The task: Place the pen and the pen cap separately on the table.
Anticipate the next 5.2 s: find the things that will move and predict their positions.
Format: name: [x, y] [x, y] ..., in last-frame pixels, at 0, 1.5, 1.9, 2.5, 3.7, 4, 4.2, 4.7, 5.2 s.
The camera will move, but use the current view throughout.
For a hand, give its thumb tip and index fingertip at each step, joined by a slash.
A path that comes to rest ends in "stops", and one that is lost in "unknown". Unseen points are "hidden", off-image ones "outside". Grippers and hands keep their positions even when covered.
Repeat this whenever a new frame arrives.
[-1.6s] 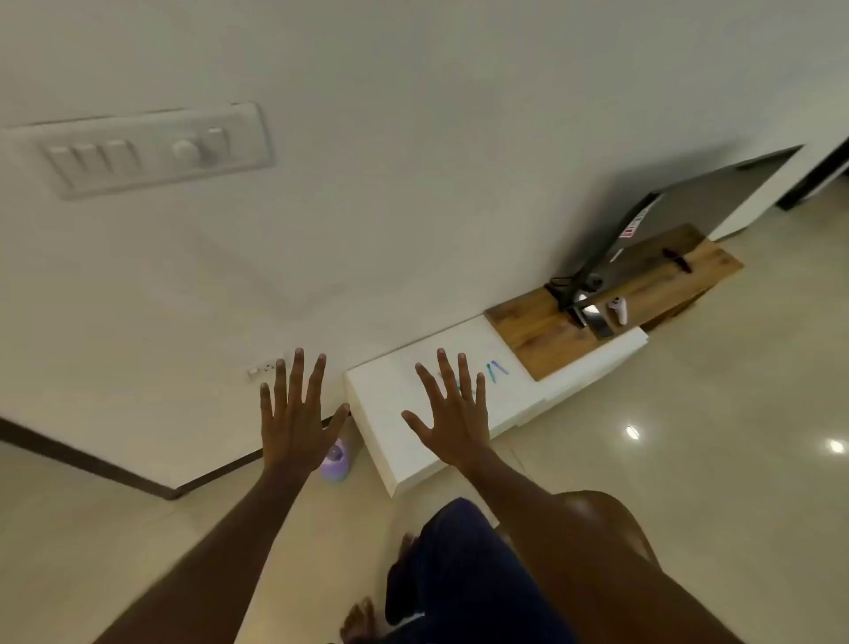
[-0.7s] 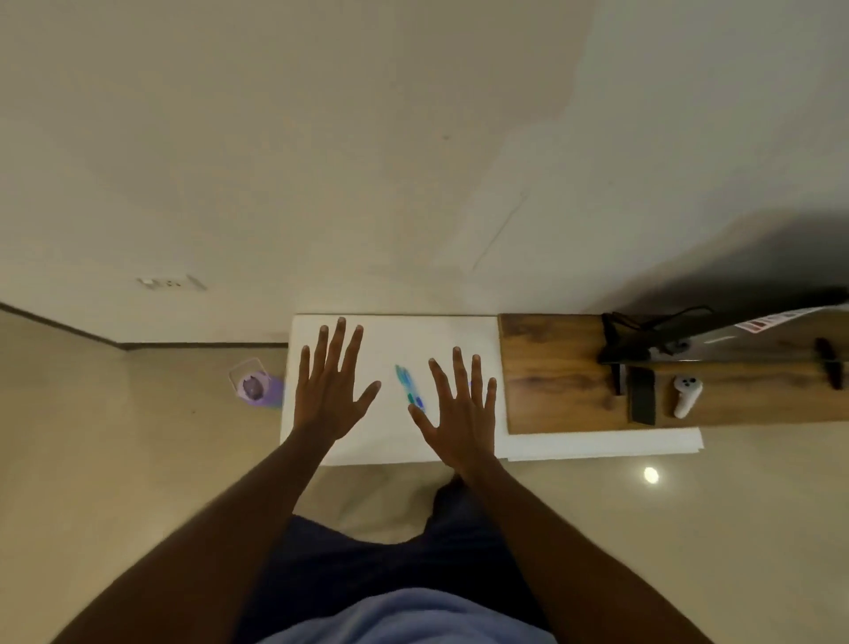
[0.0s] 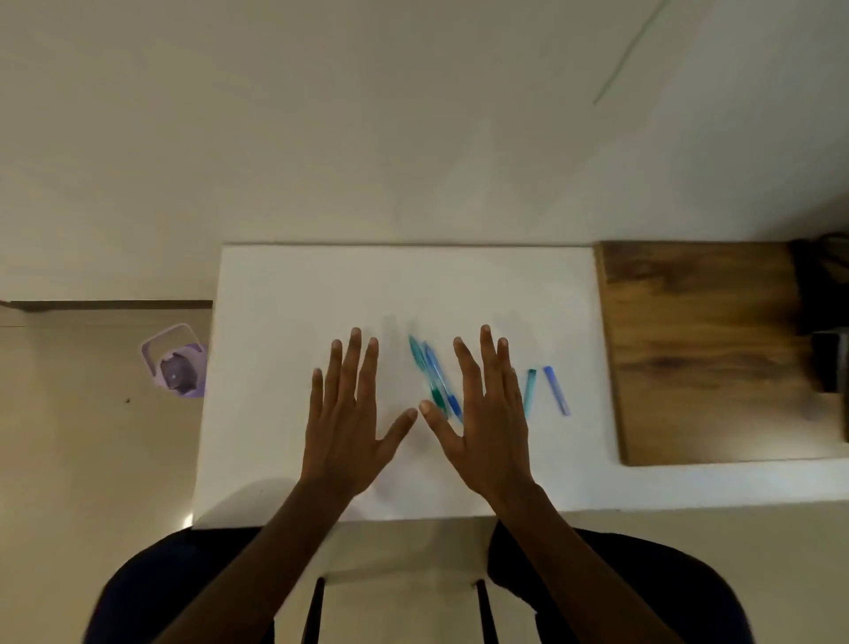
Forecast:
green mechanical pencil: [427, 373] [421, 401] [427, 395] [412, 404] [401, 399] [400, 397] [401, 412] [419, 430] [410, 432]
blue mechanical pencil: [442, 380] [435, 407] [442, 399] stops
green lead refill tube: [529, 392] [525, 426] [485, 392] hidden [363, 445] stops
blue lead refill tube: [556, 390] hidden [485, 399] [424, 438] [386, 490] stops
translucent green pencil end cap: hidden hidden hidden hidden [378, 367] [399, 349] [422, 366] [436, 387] [497, 369]
dark green refill tube cap: [532, 373] hidden [483, 389] hidden hidden hidden hidden hidden hidden
left hand: [418, 408]/[372, 343] [416, 422]/[416, 368] [435, 420]/[436, 368] [391, 404]/[378, 377] [371, 374]/[359, 367] [383, 370]/[383, 374] [399, 380]/[416, 394] [429, 405]/[431, 402] [422, 406]/[425, 409]
right hand: [422, 396]/[462, 338] [508, 387]/[541, 349] [485, 397]/[499, 372] [417, 413]/[446, 407] [396, 406]/[408, 392] [396, 406]/[403, 399] [392, 414]/[400, 406] [435, 376]/[434, 376] [498, 364]/[500, 366]

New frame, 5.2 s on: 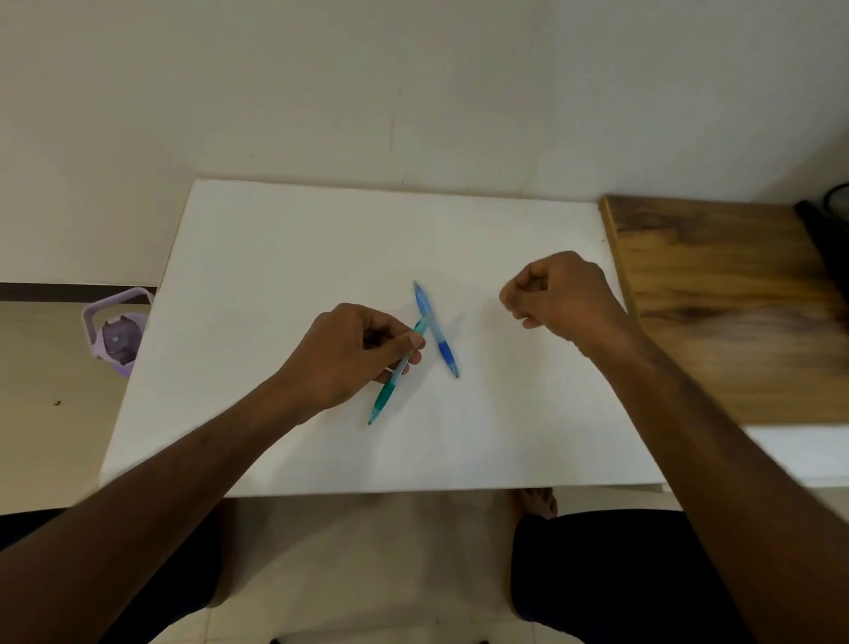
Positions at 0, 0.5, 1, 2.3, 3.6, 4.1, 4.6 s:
green mechanical pencil: [399, 367] [379, 321] [369, 325] [448, 347] [471, 351] stops
blue mechanical pencil: [436, 329] [436, 329] [397, 331] [410, 350] stops
green lead refill tube: [338, 361] [338, 361] [338, 361] hidden [339, 340] [340, 326] [431, 314]
small white pencil eraser: hidden [395, 260] [387, 266] [513, 317] hidden hidden hidden
dark green refill tube cap: hidden hidden hidden hidden [343, 315] [346, 320] [443, 289]
left hand: [416, 333]/[418, 342] [386, 281]/[390, 286] [381, 287]/[384, 296] [453, 314]/[453, 318] [353, 344]/[318, 340] [346, 336]/[322, 351] [432, 313]/[432, 318]
right hand: [505, 294]/[508, 296] [430, 329]/[460, 327] [381, 337]/[406, 326] [511, 318]/[521, 320] [457, 310]/[484, 316] [476, 302]/[500, 309] [447, 279]/[443, 285]

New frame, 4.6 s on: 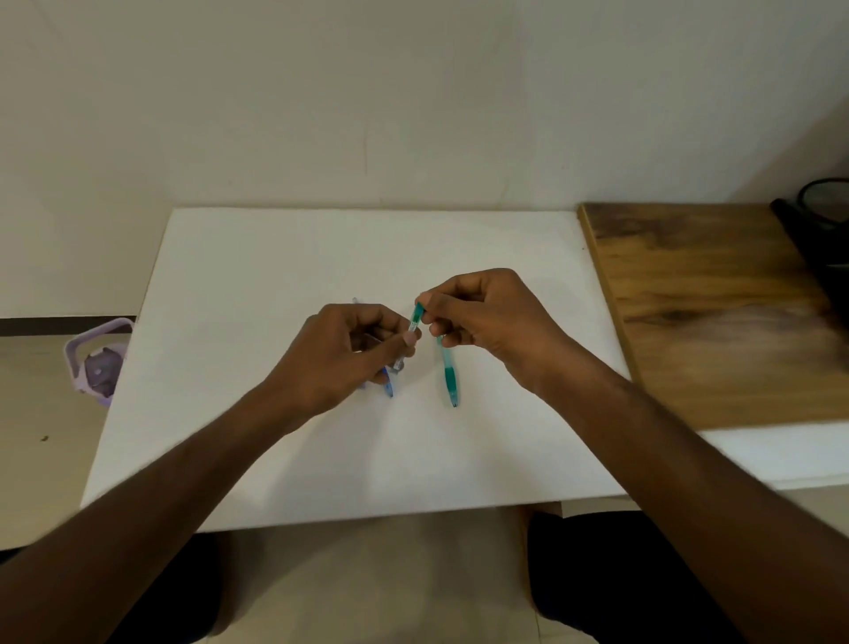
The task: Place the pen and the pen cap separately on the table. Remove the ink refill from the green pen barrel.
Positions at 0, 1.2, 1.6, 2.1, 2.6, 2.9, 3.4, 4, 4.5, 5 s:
green lead refill tube: [409, 335] [423, 358] [426, 304] [432, 333] [440, 332] [441, 331] [449, 322] [480, 290] [483, 292] [513, 326]
dark green refill tube cap: [419, 309] [479, 382] stops
left hand: [411, 333]/[413, 337] [425, 327]/[416, 328] [321, 254]/[407, 267] [305, 253]/[422, 241] [322, 257]/[438, 253] [324, 257]/[440, 254] [318, 239]/[433, 244] [418, 279]/[429, 279] [388, 261]/[392, 261] [391, 264]/[392, 269]
right hand: [425, 298]/[422, 304] [449, 327]/[455, 326] [416, 311]/[422, 297] [408, 335]/[402, 324] [421, 334]/[413, 327] [420, 335]/[413, 328] [427, 320]/[427, 312] [461, 283]/[462, 273] [466, 286]/[464, 277] [506, 325]/[516, 323]

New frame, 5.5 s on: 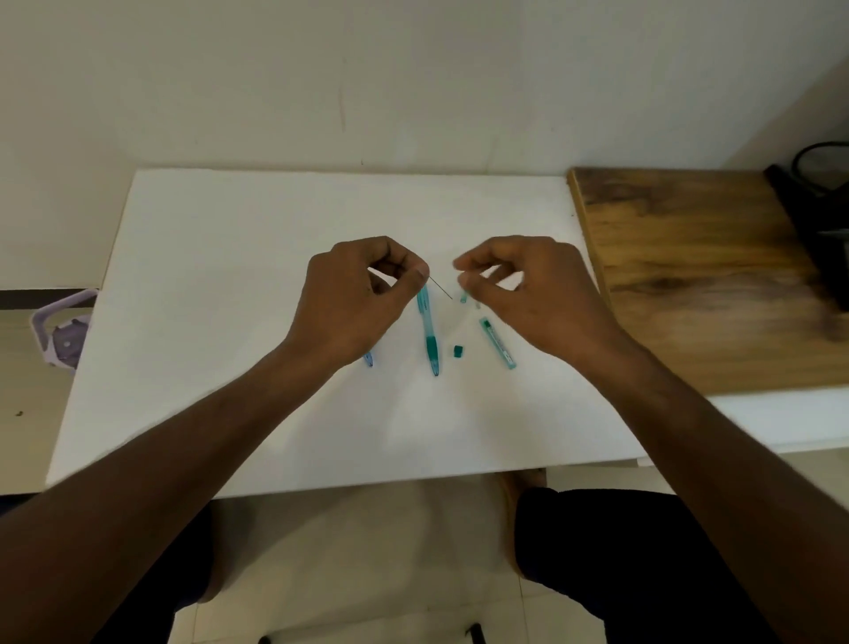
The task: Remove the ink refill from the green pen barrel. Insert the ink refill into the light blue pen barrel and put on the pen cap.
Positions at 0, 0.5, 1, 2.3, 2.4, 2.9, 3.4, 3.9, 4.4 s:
green mechanical pencil: [428, 328] [428, 328] [427, 324] [458, 281] [457, 281] [445, 287] [412, 303] [400, 300] [414, 284]
small white pencil eraser: [478, 305] [478, 305] [478, 305] [478, 305] [478, 305] [478, 305] [476, 301] [471, 283] [446, 239]
thin pencil lead: [439, 287] [454, 280] [475, 243] [509, 214] [503, 210] hidden hidden hidden hidden
left hand: [420, 263]/[416, 271] [450, 264]/[446, 275] [443, 314]/[405, 318] [463, 280]/[449, 275] [462, 280]/[448, 274] [450, 291]/[443, 262] [418, 303]/[426, 241] [410, 299]/[413, 237] [414, 288]/[428, 256]
right hand: [459, 271]/[461, 265] [452, 283]/[460, 285] [479, 255]/[475, 256] [497, 230]/[496, 232] [495, 230]/[492, 232] [475, 243]/[473, 242] [466, 301]/[482, 294] [472, 268]/[474, 273] [456, 237]/[451, 227]

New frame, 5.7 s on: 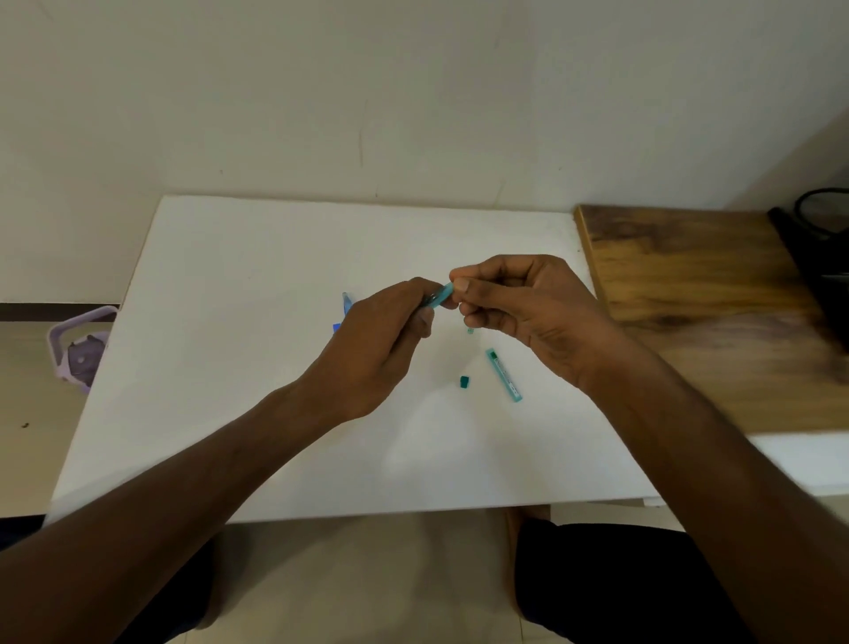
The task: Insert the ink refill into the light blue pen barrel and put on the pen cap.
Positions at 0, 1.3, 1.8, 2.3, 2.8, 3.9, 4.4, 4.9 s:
green mechanical pencil: [431, 304] [406, 292] [408, 301] [421, 287] [455, 347] stops
green lead refill tube: [504, 376] [504, 376] [504, 376] [504, 376] [496, 373] [489, 319] [474, 320] [477, 328]
translucent green pencil end cap: [471, 329] [443, 261] [438, 274] [437, 265] [453, 305] stops
small white pencil eraser: [452, 283] [438, 270] hidden hidden hidden hidden hidden hidden
dark green refill tube cap: [464, 381] [464, 381] [464, 381] [464, 381] [464, 381] hidden hidden [452, 312]
left hand: [420, 308]/[439, 313] [415, 292]/[434, 286] [421, 296]/[439, 291] [427, 281]/[431, 271] [440, 317]/[420, 293] [468, 372]/[472, 353] [441, 298]/[449, 292] [450, 302]/[446, 303]
right hand: [462, 290]/[456, 281] [454, 255]/[448, 246] [450, 264]/[445, 263] [469, 316]/[484, 318] [481, 365]/[499, 360] [481, 324]/[498, 322] [457, 326]/[479, 321] [452, 327]/[469, 316]

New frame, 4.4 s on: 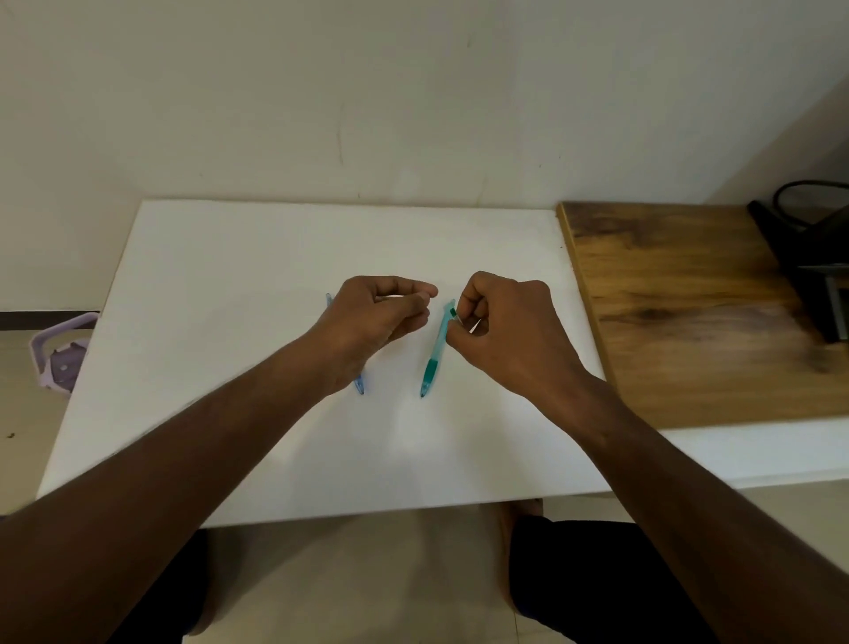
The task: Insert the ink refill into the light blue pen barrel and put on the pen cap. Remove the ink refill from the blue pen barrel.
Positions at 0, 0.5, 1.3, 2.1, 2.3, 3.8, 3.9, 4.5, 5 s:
blue mechanical pencil: [358, 381] [358, 381] [358, 381] [358, 381] [358, 381] [358, 381] [333, 343] [329, 318] [381, 332]
green lead refill tube: [458, 317] [461, 325] [459, 324] [460, 331] [459, 326] [453, 344] [453, 344] [453, 344] hidden
blue lead refill tube: [318, 340] [318, 340] [318, 340] [318, 340] hidden [305, 367] [297, 363] [294, 335] [318, 330]
dark green refill tube cap: hidden [437, 310] [436, 311] [434, 321] [439, 312] [462, 330] [462, 330] hidden hidden
left hand: [425, 297]/[432, 290] [434, 300]/[430, 301] [432, 300]/[431, 302] [435, 308]/[432, 310] [436, 297]/[436, 299] [328, 344]/[312, 327] [320, 343]/[307, 329] [312, 337]/[304, 331] [324, 330]/[322, 331]
right hand: [441, 324]/[463, 319] [437, 326]/[453, 314] [442, 319]/[453, 309] [439, 327]/[448, 313] [442, 319]/[453, 311] [338, 349]/[359, 329] [323, 351]/[354, 323] [332, 332]/[344, 305] [379, 294]/[359, 315]

